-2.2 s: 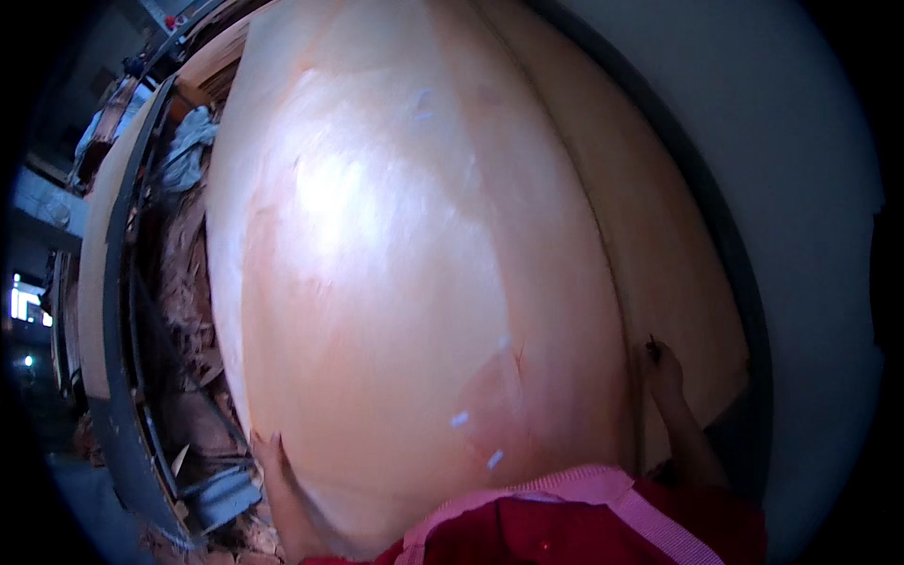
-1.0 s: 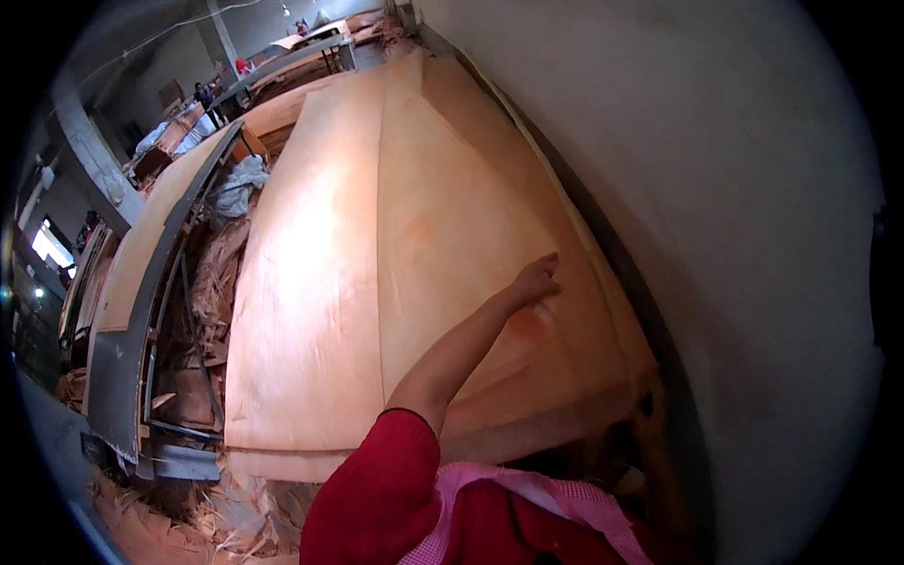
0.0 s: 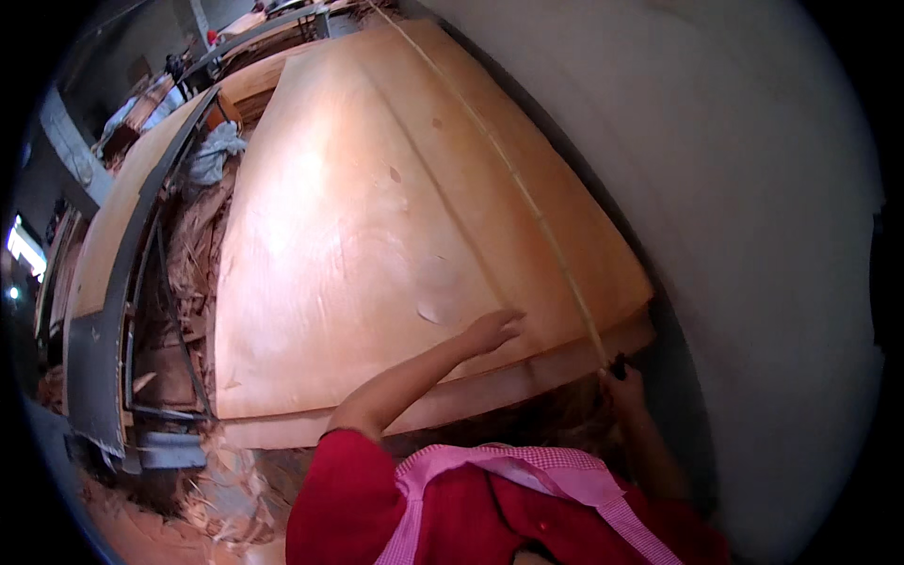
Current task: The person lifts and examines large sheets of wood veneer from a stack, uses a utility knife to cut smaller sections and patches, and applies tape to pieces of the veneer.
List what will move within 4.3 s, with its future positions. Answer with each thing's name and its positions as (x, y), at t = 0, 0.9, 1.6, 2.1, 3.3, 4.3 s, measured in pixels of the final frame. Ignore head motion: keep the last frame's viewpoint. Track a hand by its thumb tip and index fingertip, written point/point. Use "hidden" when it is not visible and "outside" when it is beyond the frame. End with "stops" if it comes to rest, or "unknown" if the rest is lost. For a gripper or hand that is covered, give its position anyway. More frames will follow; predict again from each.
long bamboo stick: (520, 186) (195, 304) (102, 329) (103, 291) (125, 207) (120, 219)
black utility knife: (617, 369) (290, 360) (152, 346) (152, 322) (151, 227) (160, 249)
large veneer sheet with small holes: (120, 219) (120, 219) (120, 219) (120, 219) (96, 255) (87, 277)
left hand: (518, 330)/(521, 316) (311, 529)/(310, 524) (204, 528)/(205, 526) (132, 413)/(131, 408) (84, 294)/(84, 295) (98, 389)/(99, 389)
right hand: (601, 372)/(605, 376) (277, 359)/(285, 366) (148, 349)/(154, 358) (150, 327)/(155, 332) (148, 228)/(151, 233) (157, 255)/(160, 258)

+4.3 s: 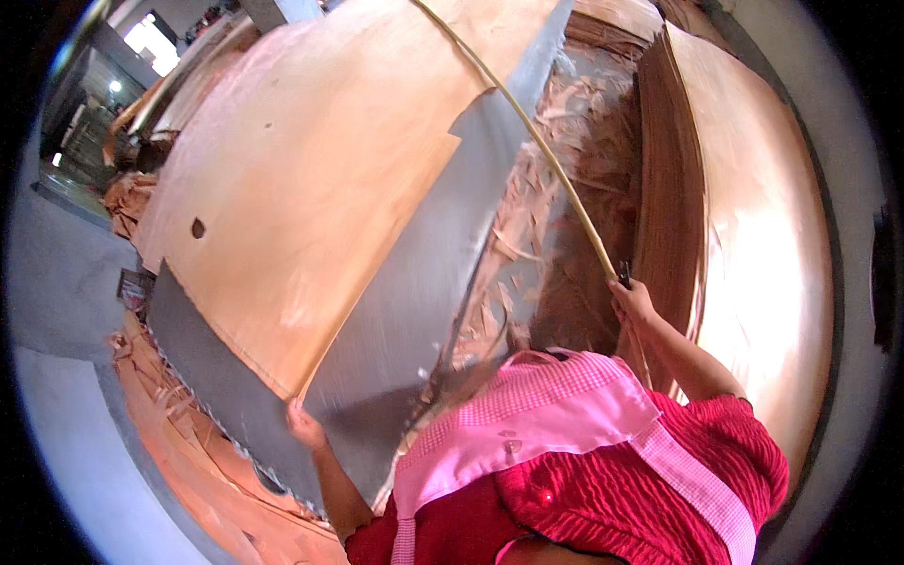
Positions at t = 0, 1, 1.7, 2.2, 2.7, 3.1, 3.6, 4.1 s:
long bamboo stick: (534, 130) (395, 181) (287, 262) stops
black utility knife: (624, 278) (451, 238) (331, 398) (326, 429) (349, 560) outside outside outside
large veneer sheet with small holes: (325, 169) (232, 510) stops
left hand: (296, 404)/(294, 398) (386, 489)/(367, 485) (471, 542)/(463, 539) outside outside outside outside outside
right hand: (608, 279)/(611, 288) (431, 230)/(435, 239) (314, 412)/(309, 401) (314, 437)/(322, 433) (357, 564)/(357, 560) outside outside outside

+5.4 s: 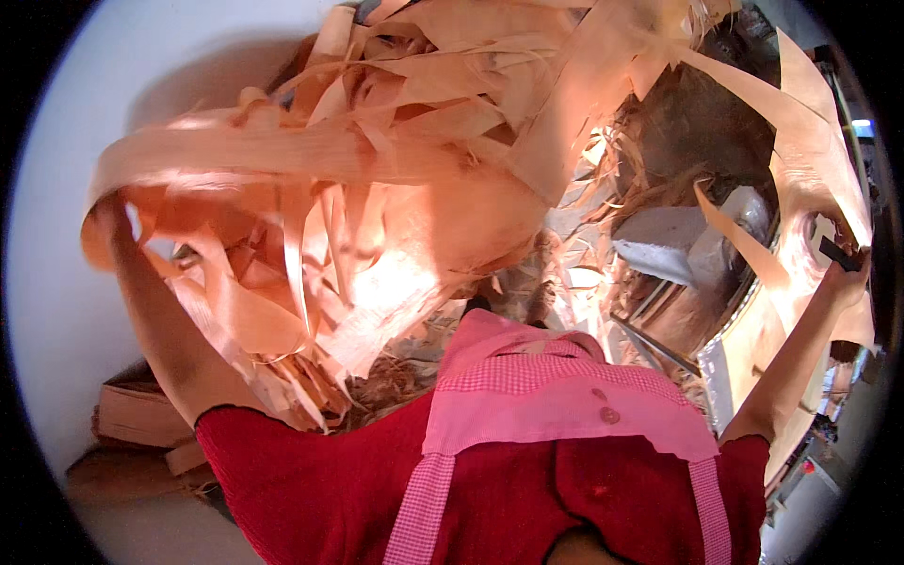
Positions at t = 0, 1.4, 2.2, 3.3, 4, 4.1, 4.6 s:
black utility knife: (839, 256) (800, 258) (794, 305) (791, 313) (806, 358) (808, 370) (732, 490)
veneer piece with knot hole: (822, 212) (764, 185) (766, 232) (755, 242) (790, 277) (800, 290) (769, 469)
broad veneer scrap: hidden (376, 237) (432, 101) (455, 76) hidden hidden hidden
left hand: (120, 188)/(114, 205) (359, 169)/(355, 161) (372, 38)/(369, 31) (425, 49)/(428, 44) (637, 292)/(659, 284) (656, 325)/(678, 318) (759, 447)/(759, 435)
right hand: (866, 253)/(862, 248) (821, 253)/(821, 251) (814, 290)/(817, 284) (811, 298)/(813, 292) (821, 342)/(816, 340) (823, 353)/(817, 350) (743, 482)/(741, 479)

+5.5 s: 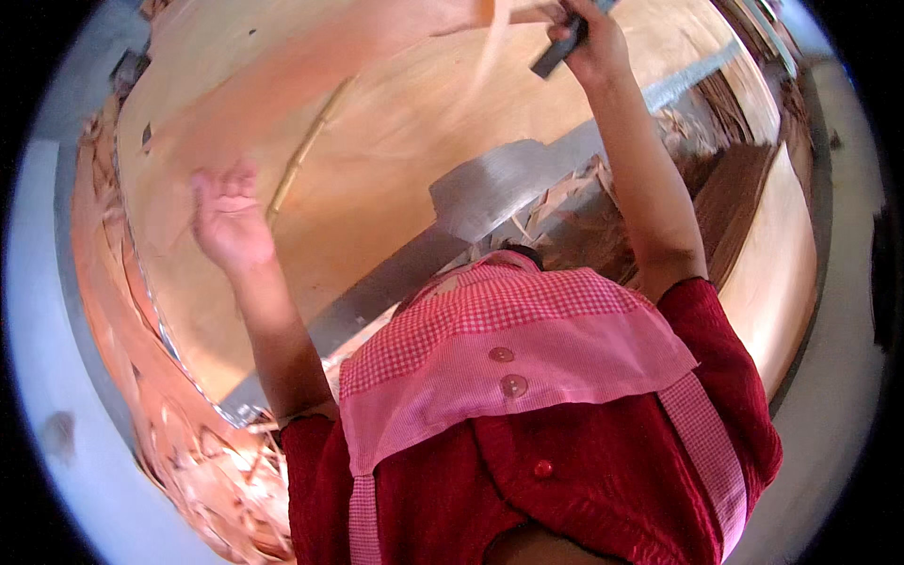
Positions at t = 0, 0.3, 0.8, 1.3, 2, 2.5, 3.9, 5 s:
black utility knife: (565, 42) (564, 135) (578, 147) (448, 179) (446, 155) (552, 140) (467, 133) (474, 134)
veneer piece with knot hole: (353, 42) (438, 115) (442, 127) (438, 125) (442, 125) (442, 125) outside outside
small cut veneer patch: hidden hidden hidden hidden hidden hidden (462, 168) (454, 186)
narrow tapered veneer offcut: hidden hidden hidden hidden hidden hidden (389, 66) (448, 20)
left hand: (207, 180)/(217, 165) (370, 227)/(372, 225) (383, 239)/(390, 241) (418, 236)/(381, 248) (418, 222)/(373, 221) (459, 190)/(425, 172) (474, 191)/(458, 179) (301, 429)/(307, 431)
right hand: outside/(550, 4) (546, 115)/(543, 118) (561, 139)/(562, 136) (455, 190)/(442, 186) (463, 149)/(444, 153) (570, 149)/(548, 127) (481, 140)/(472, 118) (216, 334)/(198, 327)

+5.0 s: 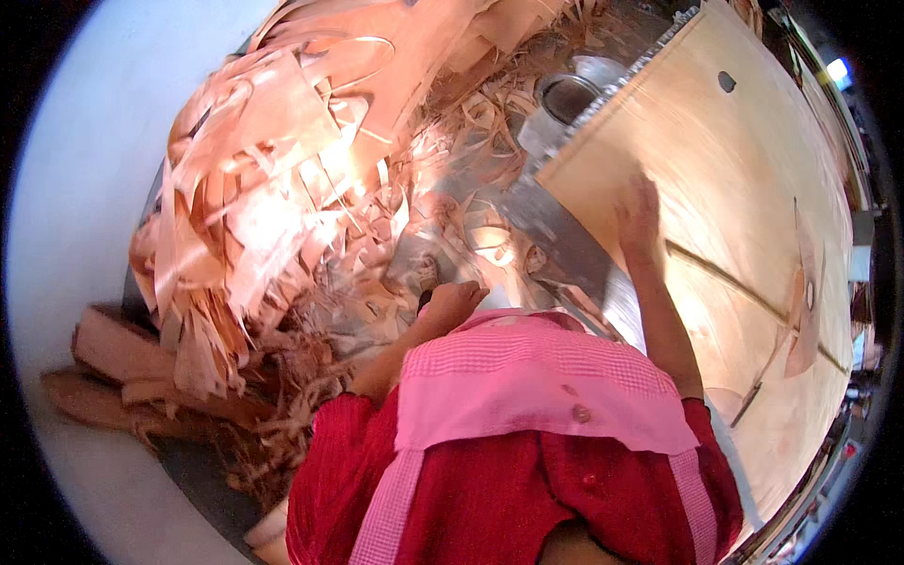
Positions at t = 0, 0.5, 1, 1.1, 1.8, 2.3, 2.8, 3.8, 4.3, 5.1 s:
white tape strip: hidden hidden hidden hidden (599, 65) (587, 87) (534, 96) outside (519, 262) (659, 486)
left hand: (484, 293)/(473, 295) (432, 167)/(429, 170) (602, 94)/(611, 88) (603, 95)/(613, 92) (561, 71)/(561, 70) (536, 88)/(539, 87) (538, 88)/(540, 89) (568, 26)/(569, 26) (527, 257)/(539, 257) (710, 424)/(716, 425)
right hand: (622, 201)/(631, 179) (607, 204)/(614, 184) (615, 202)/(630, 190) (621, 198)/(635, 187) (555, 84)/(579, 94) (534, 107)/(558, 108) (527, 98)/(524, 102) (526, 78)/(567, 87) (508, 275)/(515, 267) (691, 487)/(689, 480)

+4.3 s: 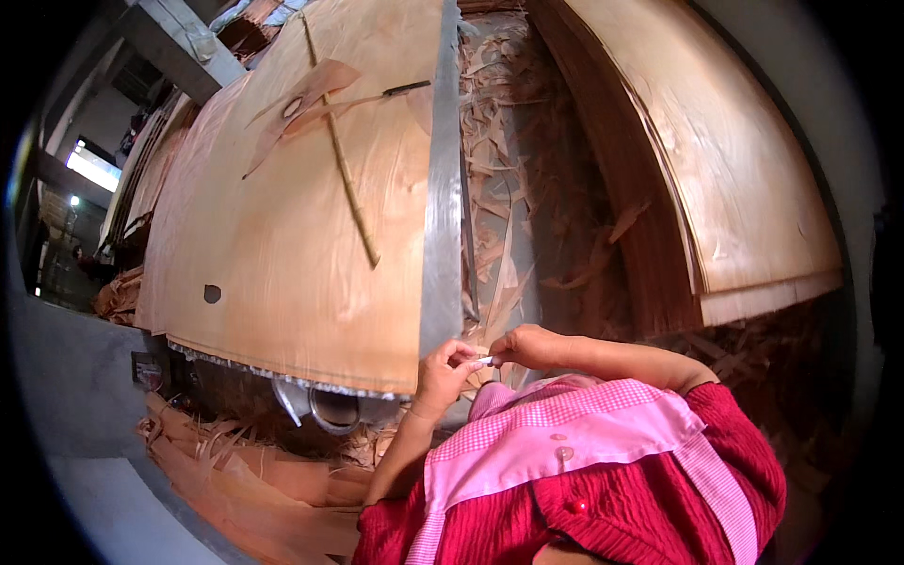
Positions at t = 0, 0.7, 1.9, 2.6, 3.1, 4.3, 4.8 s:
long bamboo stick: (333, 134) (333, 134) (333, 134) (333, 134) (333, 134) (378, 116) (402, 131)
black utility knife: (407, 88) (407, 88) (407, 88) (407, 88) (397, 95) (396, 61) (401, 59)
large veneer sheet with small holes: (318, 177) (318, 177) (318, 177) (318, 177) (318, 177) (370, 137) (381, 142)
veneer piece with knot hole: (297, 107) (297, 107) (297, 107) (297, 107) (297, 107) (333, 124) (344, 118)
small cut veneer patch: (420, 107) (420, 107) (420, 107) (420, 107) (420, 107) (465, 90) hidden
narrow tapered veneer offcut: (325, 113) (325, 113) (325, 113) (325, 113) (325, 113) (389, 128) (393, 132)
white tape strip: (483, 363) (516, 94) (445, 114) (451, 109) hidden (434, 79) (441, 71)
left hand: (475, 362)/(468, 354) (445, 107)/(441, 100) (431, 143)/(407, 143) (425, 121)/(411, 118) (409, 141)/(387, 143) (437, 191)/(415, 194) (452, 198)/(426, 196)
right hand: (498, 361)/(488, 361) (492, 69)/(490, 76) (449, 109)/(446, 113) (415, 118)/(421, 122) (412, 103)/(406, 99) (394, 69)/(397, 69) (401, 70)/(403, 70)

